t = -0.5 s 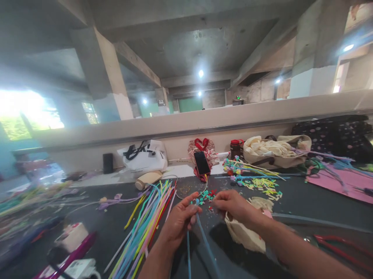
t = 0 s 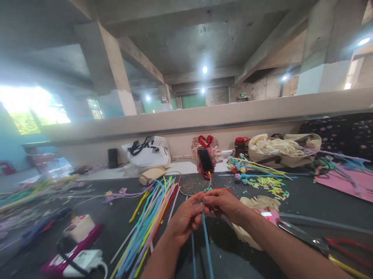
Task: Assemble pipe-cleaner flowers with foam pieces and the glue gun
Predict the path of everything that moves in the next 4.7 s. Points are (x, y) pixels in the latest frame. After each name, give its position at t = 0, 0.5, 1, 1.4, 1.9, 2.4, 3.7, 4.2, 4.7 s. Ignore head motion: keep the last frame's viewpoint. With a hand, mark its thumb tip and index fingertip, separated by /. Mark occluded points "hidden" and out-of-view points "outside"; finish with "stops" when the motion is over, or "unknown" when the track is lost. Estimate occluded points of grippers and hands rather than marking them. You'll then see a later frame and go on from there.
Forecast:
blue pipe cleaner: (207, 240) (209, 244) (219, 235) (213, 239) (195, 258) stops
blue pipe cleaner: (194, 250) (194, 250) (194, 250) (186, 236) (172, 226) (203, 239) (183, 254) (184, 262) outside
left hand: (206, 205)/(207, 195) (205, 205)/(205, 195) (187, 201)/(183, 206) (186, 220)/(185, 225) (182, 200)/(180, 205) (211, 203)/(209, 207) (202, 203)/(201, 204) (204, 208)/(202, 205) (203, 208)/(203, 209)
right hand: (204, 198)/(200, 201) (201, 196)/(201, 202) (211, 191)/(212, 198) (207, 205)/(207, 207) (197, 190)/(194, 191) (208, 193)/(208, 197) (206, 203)/(206, 204) (204, 204)/(199, 208) (204, 207)/(200, 213)

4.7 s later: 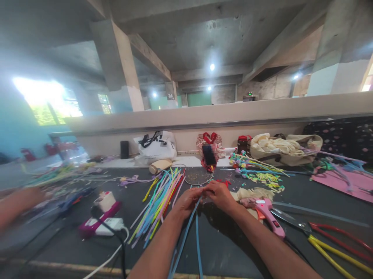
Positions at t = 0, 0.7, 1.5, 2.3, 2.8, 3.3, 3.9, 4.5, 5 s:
blue pipe cleaner: (185, 236) (190, 220) (184, 220) (182, 225) (182, 226) (183, 227) (186, 228) (183, 229) (189, 226)
right hand: (206, 192)/(202, 196) (204, 192)/(202, 188) (203, 193)/(200, 191) (204, 192)/(202, 191) (206, 192)/(204, 192) (208, 193)/(206, 193) (207, 191)/(204, 192) (205, 194)/(201, 194) (204, 188)/(204, 191)

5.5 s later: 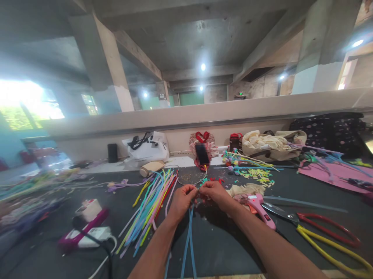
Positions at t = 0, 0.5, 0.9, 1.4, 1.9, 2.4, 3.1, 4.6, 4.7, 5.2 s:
blue pipe cleaner: (188, 239) (179, 250) (184, 250) (174, 248) (175, 247) (176, 245) (177, 245) (177, 238) (178, 238) (181, 236)
right hand: (200, 191)/(201, 195) (202, 193)/(200, 196) (199, 192)/(197, 195) (201, 188)/(194, 188) (204, 192)/(200, 194) (204, 194)/(198, 197) (203, 194)/(198, 197) (199, 190)/(200, 191) (200, 189)/(201, 192) (202, 181)/(203, 185)

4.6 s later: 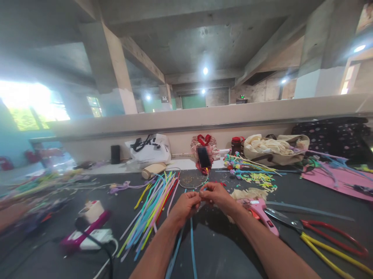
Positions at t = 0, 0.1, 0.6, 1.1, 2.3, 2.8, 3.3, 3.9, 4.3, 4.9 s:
blue pipe cleaner: (179, 242) (179, 242) (183, 239) (187, 235) (233, 236) (232, 234) (227, 235) (234, 235) (242, 229) (240, 230)
left hand: (204, 196)/(199, 203) (205, 196)/(201, 203) (204, 193)/(203, 199) (205, 194)/(207, 200) (199, 195)/(196, 195) (197, 191)/(196, 191) (198, 191)/(197, 194) (201, 195)/(200, 198) stops
right hand: (201, 193)/(201, 194) (201, 193)/(203, 195) (204, 184)/(204, 188) (204, 183)/(207, 187) (197, 197)/(200, 203) (201, 196)/(200, 198) (199, 196)/(199, 200) (203, 195)/(201, 198) (204, 196)/(205, 199) (202, 195)/(205, 199)

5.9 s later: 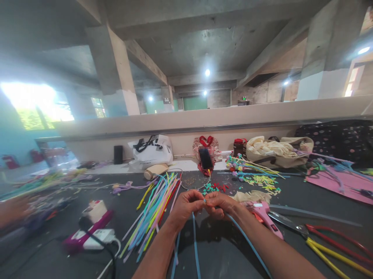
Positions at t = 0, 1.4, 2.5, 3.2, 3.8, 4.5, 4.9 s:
blue pipe cleaner: (244, 234) (209, 233) (200, 232) (203, 230) (203, 230) (214, 235) (198, 245)
blue pipe cleaner: (177, 248) (177, 248) (177, 248) (177, 248) (177, 248) (178, 235) (173, 240)
left hand: (206, 203)/(203, 203) (200, 196)/(200, 194) (206, 200)/(204, 205) (210, 206)/(206, 209) (199, 191)/(197, 194) (187, 209)/(182, 214) (180, 206)/(181, 210)
right hand: (207, 204)/(210, 209) (202, 190)/(201, 196) (203, 191)/(203, 193) (207, 186)/(206, 193) (196, 201)/(196, 200) (205, 208)/(202, 204) (196, 215)/(195, 212)

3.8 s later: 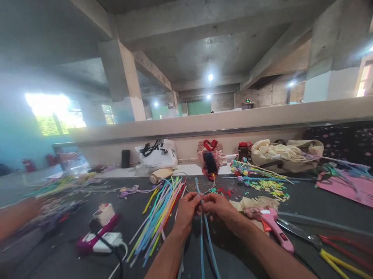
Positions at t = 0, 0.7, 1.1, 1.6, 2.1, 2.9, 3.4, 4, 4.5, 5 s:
blue pipe cleaner: (202, 246) (202, 246) (202, 246) (207, 247) (209, 241) (204, 245) (185, 190) (179, 202) (163, 224) (163, 224)
blue pipe cleaner: (209, 236) (220, 241) (204, 252) (211, 250) (212, 243) (204, 247) (189, 189) (183, 198) (167, 225) (167, 225)
blue pipe cleaner: (182, 260) (183, 241) (178, 246) (167, 237) (159, 230) (201, 223) (207, 224) (216, 224) (206, 230) (198, 238)
left hand: (204, 196)/(202, 199) (192, 214)/(187, 219) (185, 211)/(186, 215) (182, 206)/(182, 207) (172, 198)/(174, 197) (202, 240)/(204, 240) (202, 194)/(204, 206) (190, 204)/(188, 213) (215, 204)/(213, 205) (211, 203)/(210, 204)
right hand: (201, 206)/(201, 205) (211, 214)/(207, 209) (201, 221)/(200, 218) (201, 217)/(196, 214) (201, 214)/(195, 210) (220, 180)/(219, 187) (215, 185)/(214, 193) (215, 187)/(214, 195) (220, 184)/(222, 192) (214, 199)/(209, 200)

